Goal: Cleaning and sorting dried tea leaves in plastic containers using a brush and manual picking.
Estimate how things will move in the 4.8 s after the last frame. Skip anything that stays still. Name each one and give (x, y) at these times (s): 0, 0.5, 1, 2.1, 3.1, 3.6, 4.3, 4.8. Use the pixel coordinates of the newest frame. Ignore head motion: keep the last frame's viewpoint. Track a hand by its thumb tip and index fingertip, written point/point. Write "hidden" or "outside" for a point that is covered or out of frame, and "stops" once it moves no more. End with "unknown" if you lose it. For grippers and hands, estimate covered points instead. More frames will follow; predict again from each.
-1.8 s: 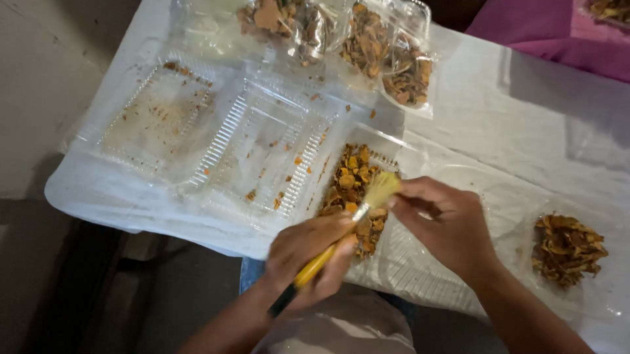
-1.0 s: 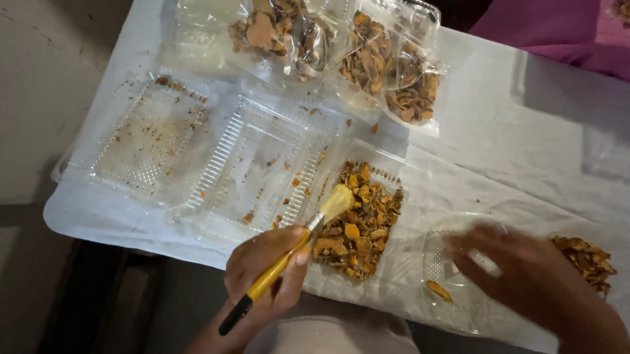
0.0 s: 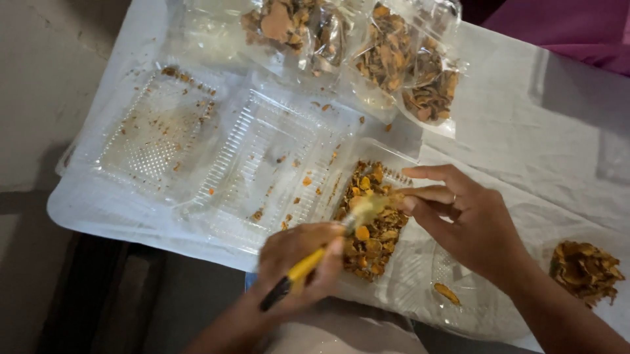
yellow-handled brush: (321, 254) (280, 256) (289, 262) (285, 254) (319, 254) (303, 266) (289, 262) (330, 281)
small brown dried slice: (396, 199) (459, 269) (458, 272) (458, 272) (458, 272) (458, 272) hidden hidden
small orange dried slice: hidden hidden hidden hidden (379, 193) (430, 234) (436, 258) (441, 277)
left hand: (336, 239)/(343, 244) (297, 244)/(291, 236) (307, 251)/(305, 240) (301, 246)/(299, 232) (338, 253)/(325, 241) (311, 271)/(310, 246) (302, 255)/(297, 240) (344, 277)/(340, 267)
right hand: (406, 205)/(406, 176) (478, 278)/(460, 258) (411, 185)/(382, 165) (474, 281)/(457, 269) (385, 206)/(378, 200) (446, 237)/(436, 234) (353, 223)/(362, 223) (401, 215)/(395, 226)

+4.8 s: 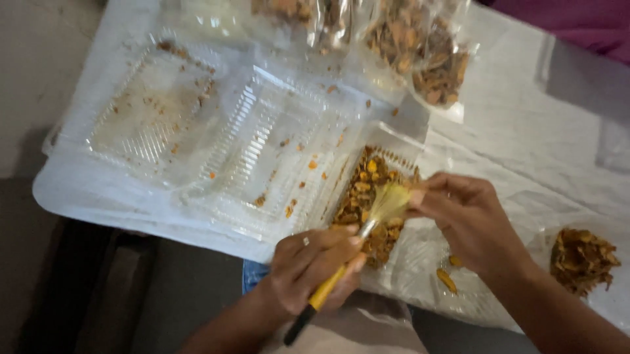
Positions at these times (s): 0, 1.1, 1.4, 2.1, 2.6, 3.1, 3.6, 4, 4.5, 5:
yellow-handled brush: (346, 264) (304, 254) (311, 270) (269, 247) (274, 254) (317, 240) (341, 254) (315, 243) (310, 253) (360, 269)
round orange dried slice: hidden hidden (404, 208) (460, 258) (450, 263) stops
brown dried slice: hidden hidden hidden hidden hidden (398, 182) (414, 192) (462, 241) hidden hidden
left hand: (361, 259)/(358, 249) (318, 251)/(313, 230) (319, 280)/(314, 255) (286, 241)/(284, 218) (291, 246)/(287, 225) (332, 237)/(329, 218) (354, 249)/(359, 233) (332, 236)/(328, 216) (327, 246)/(322, 229) (373, 274)/(373, 258)
right hand: (414, 197)/(408, 208) (368, 224)/(368, 214) (405, 225)/(392, 197) (474, 275)/(454, 254) (377, 194)/(380, 184) (409, 197)/(401, 184) (431, 210)/(430, 163) (479, 255)/(474, 244) (388, 226)/(389, 216) (421, 220)/(418, 197)

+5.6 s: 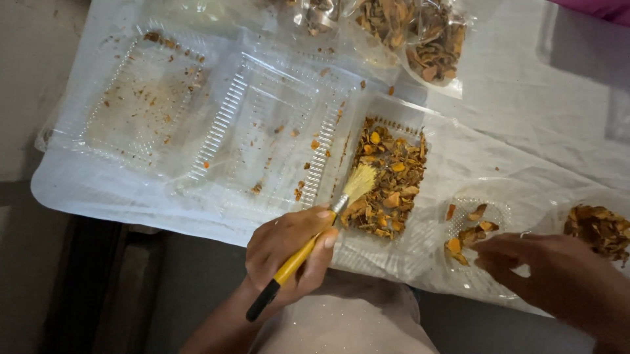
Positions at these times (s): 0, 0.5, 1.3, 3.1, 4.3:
yellow-handled brush: (312, 243) (308, 248) (341, 247) (301, 246) (335, 262)
left hand: (329, 236)/(325, 217) (327, 241)/(318, 222) (359, 239)/(361, 236) (320, 230)/(311, 221) (356, 250)/(353, 239)
right hand: (488, 268)/(473, 248) (387, 209)/(397, 206) (448, 188)/(439, 187) (467, 246)/(460, 237) (414, 205)/(422, 201)

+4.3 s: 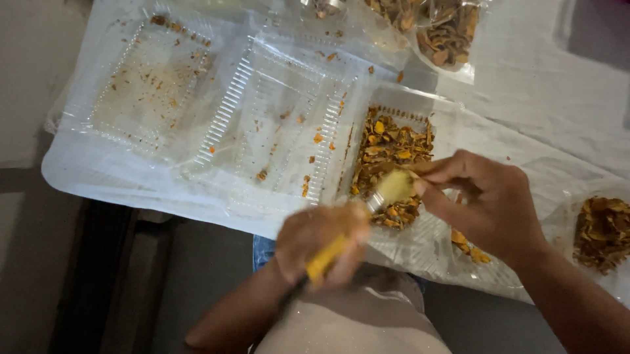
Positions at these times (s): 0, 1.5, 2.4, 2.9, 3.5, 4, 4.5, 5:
yellow-handled brush: (337, 246) (340, 252) (267, 244) (267, 236) (365, 248) (325, 243) (306, 226) (304, 227)
left hand: (358, 235)/(356, 222) (360, 241)/(362, 234) (285, 230)/(278, 218) (286, 223)/(279, 210) (376, 245)/(373, 238) (347, 226)/(345, 211) (323, 212)/(318, 194) (321, 213)/(315, 200)
right hand: (419, 191)/(428, 187) (419, 185)/(419, 181) (360, 177)/(360, 166) (356, 176)/(357, 172) (406, 202)/(403, 188) (471, 195)/(467, 184) (400, 186)/(391, 168) (383, 171)/(377, 159)

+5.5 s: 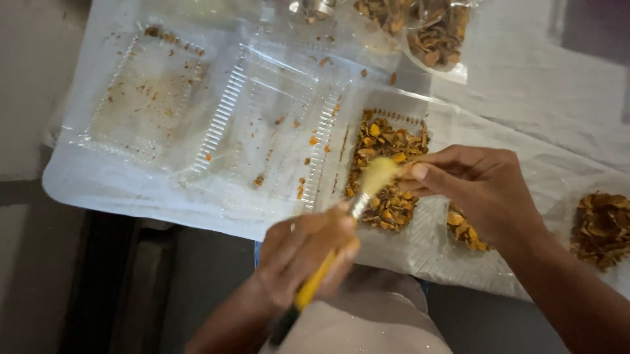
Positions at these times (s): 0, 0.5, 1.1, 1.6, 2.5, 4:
yellow-handled brush: (334, 252) (315, 239) (278, 239) (291, 237) (351, 254) (341, 229)
left hand: (359, 238)/(351, 230) (338, 231)/(328, 220) (295, 226)/(291, 211) (308, 223)/(305, 213) (366, 235)/(365, 223) (361, 216)/(358, 209)
right hand: (418, 176)/(410, 166) (490, 237)/(485, 231) (369, 169)/(366, 153) (390, 174)/(381, 163) (431, 184)/(422, 173) (413, 166)/(409, 157)

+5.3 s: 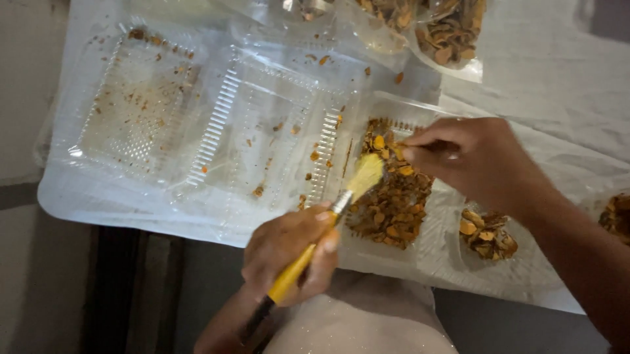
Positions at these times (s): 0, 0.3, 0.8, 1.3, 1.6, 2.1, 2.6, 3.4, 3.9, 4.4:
yellow-handled brush: (311, 250) (354, 252) (317, 260) (292, 262) (307, 258) (345, 264) (308, 253) (351, 272) (335, 263) (295, 266)
left hand: (328, 234)/(321, 228) (374, 240)/(370, 233) (333, 244)/(327, 237) (309, 247)/(302, 234) (325, 245)/(316, 233) (360, 248)/(354, 243) (324, 237)/(316, 225) (367, 258)/(356, 251) (354, 248)/(352, 243) (313, 248)/(305, 235)
right hand: (410, 156)/(403, 148) (424, 184)/(410, 176) (491, 240)/(489, 238) (381, 161)/(372, 142) (393, 155)/(388, 151) (424, 178)/(414, 180) (497, 234)/(496, 231) (421, 184)/(412, 163) (466, 215)/(467, 200) (401, 181)/(391, 163)

